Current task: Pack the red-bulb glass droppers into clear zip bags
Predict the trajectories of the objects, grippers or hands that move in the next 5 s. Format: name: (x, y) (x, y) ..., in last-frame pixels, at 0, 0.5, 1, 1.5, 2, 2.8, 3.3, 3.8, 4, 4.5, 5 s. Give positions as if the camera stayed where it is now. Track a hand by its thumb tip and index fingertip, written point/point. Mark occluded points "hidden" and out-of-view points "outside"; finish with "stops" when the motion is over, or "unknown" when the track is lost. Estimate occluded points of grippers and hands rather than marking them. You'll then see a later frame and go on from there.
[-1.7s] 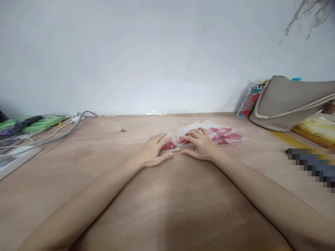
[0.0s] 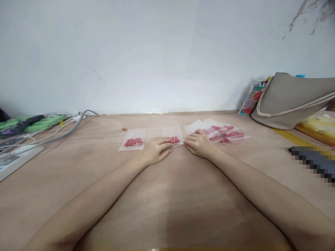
clear zip bag of red-bulb droppers: (172, 137) (172, 136) (172, 138) (172, 139) (168, 138) (138, 137) stops
clear zip bag of red-bulb droppers: hidden hidden hidden (194, 131) (194, 131) (181, 135) (175, 136) (174, 137) (173, 136) (172, 136) (175, 138)
left hand: (171, 150)/(173, 146) (179, 145)/(179, 148) (174, 146)/(172, 147) (161, 145)/(160, 147) (159, 141)/(168, 137) (160, 147)/(163, 142) (169, 146)/(171, 146) (167, 145)/(167, 147) (170, 145)/(172, 145) (178, 145)/(177, 147) (162, 144)/(160, 146)
right hand: (185, 142)/(187, 145) (182, 145)/(184, 147) (185, 145)/(186, 147) (186, 144)/(188, 147) (188, 147)/(185, 143) (179, 146)/(172, 140) (188, 143)/(188, 144) (187, 142)/(188, 144) (186, 142)/(187, 145) (182, 144)/(182, 146) (191, 140)/(192, 143)

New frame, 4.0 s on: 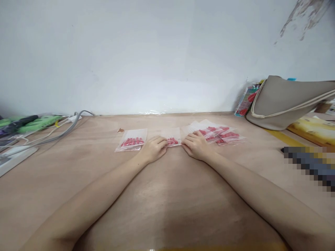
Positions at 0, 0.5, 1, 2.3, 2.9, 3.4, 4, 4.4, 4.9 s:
clear zip bag of red-bulb droppers: (134, 139) (134, 139) (134, 139) (127, 137) stops
clear zip bag of red-bulb droppers: (170, 137) (169, 137) (171, 139) (146, 140) (143, 140) stops
clear zip bag of red-bulb droppers: hidden hidden (191, 131) (181, 137) (171, 139) stops
left hand: (167, 146)/(169, 146) (174, 146)/(174, 148) (158, 145)/(157, 147) (148, 152)/(149, 143) (167, 149)/(168, 150) (170, 150)/(170, 149) (178, 146)/(177, 149) (170, 144)/(169, 146) (166, 143)/(165, 145)
right hand: (182, 143)/(183, 146) (179, 145)/(179, 147) (188, 141)/(188, 144) (184, 151)/(175, 141) (185, 146)/(184, 146) (185, 143)/(187, 147) (181, 146)/(182, 148) (186, 144)/(186, 146) (187, 143)/(186, 145)

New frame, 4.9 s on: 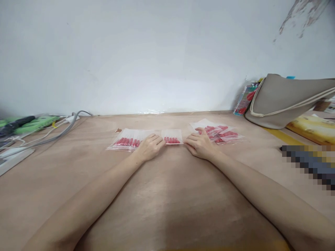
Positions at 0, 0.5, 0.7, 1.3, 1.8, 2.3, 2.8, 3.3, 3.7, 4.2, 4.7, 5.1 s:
clear zip bag of red-bulb droppers: (171, 137) (169, 132) (159, 127) (150, 139) (144, 138) stops
clear zip bag of red-bulb droppers: (202, 130) (203, 131) (202, 132) (191, 134) (174, 141) (177, 140) (178, 139) (177, 138) (176, 138) (176, 139) (176, 139) (178, 140)
left hand: (165, 143)/(164, 145) (165, 134)/(167, 133) (155, 130)/(156, 129) (148, 150)/(153, 142) (163, 155)/(167, 150) (172, 154)/(173, 151) (170, 148)/(169, 149) (169, 145)/(167, 148) (168, 145)/(168, 147) (168, 145)/(168, 148) (167, 147)/(166, 149) (173, 144)/(175, 142)
right hand: (186, 143)/(185, 145) (205, 141)/(199, 134) (207, 141)/(196, 136) (192, 134)/(186, 134) (192, 149)/(182, 143) (191, 146)/(190, 149) (191, 145)/(190, 147) (184, 146)/(184, 146) (172, 144)/(173, 147) (179, 143)/(182, 146) (185, 147)/(191, 146) (207, 144)/(197, 137)

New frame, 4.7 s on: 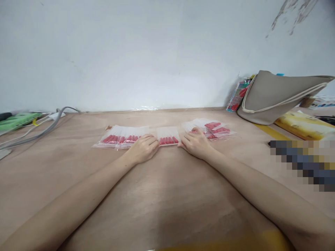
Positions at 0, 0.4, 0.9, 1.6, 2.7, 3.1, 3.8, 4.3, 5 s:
clear zip bag of red-bulb droppers: (169, 137) (172, 137) (168, 133) (145, 136) (137, 138) stops
clear zip bag of red-bulb droppers: (194, 130) (195, 131) (193, 131) (184, 133) (178, 133) (177, 132) (176, 133) (175, 133) (155, 137)
left hand: (160, 145)/(159, 147) (166, 141)/(169, 140) (169, 137)/(171, 137) (154, 149)/(156, 141) (174, 143)/(173, 142) (184, 140)/(181, 142) (173, 139)/(171, 142) (167, 136)/(168, 139) (147, 144)/(147, 146)
right hand: (178, 144)/(184, 143) (201, 141)/(191, 134) (192, 138)/(186, 133) (185, 144)/(181, 134) (191, 138)/(189, 140) (187, 140)/(187, 141) (191, 138)/(190, 140) (191, 137)/(190, 139) (210, 129)/(208, 129)

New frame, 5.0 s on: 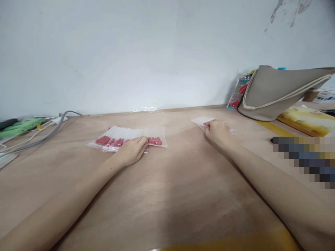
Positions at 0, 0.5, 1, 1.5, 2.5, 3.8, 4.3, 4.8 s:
clear zip bag of red-bulb droppers: (155, 137) (146, 139) (141, 140) (141, 140) (141, 140) hidden hidden hidden
clear zip bag of red-bulb droppers: (205, 124) (173, 133) (171, 135) (171, 135) (172, 136) (151, 139) (144, 138) (143, 138)
clear zip bag of red-bulb droppers: (218, 128) (218, 128) (218, 128) (218, 128) (218, 128) (214, 128) (183, 134) (181, 133)
left hand: (147, 144)/(147, 146) (142, 147)/(144, 143) (167, 144)/(169, 145) (166, 144)/(166, 146) (174, 142)/(172, 145) (145, 149)/(147, 142) (158, 150)/(156, 145) (178, 144)/(178, 144)
right hand: (210, 127)/(208, 128) (174, 143)/(172, 144) (184, 142)/(179, 138) (186, 142)/(184, 143) (187, 141)/(186, 142) (207, 131)/(208, 133) (179, 144)/(174, 139) (192, 142)/(186, 139)

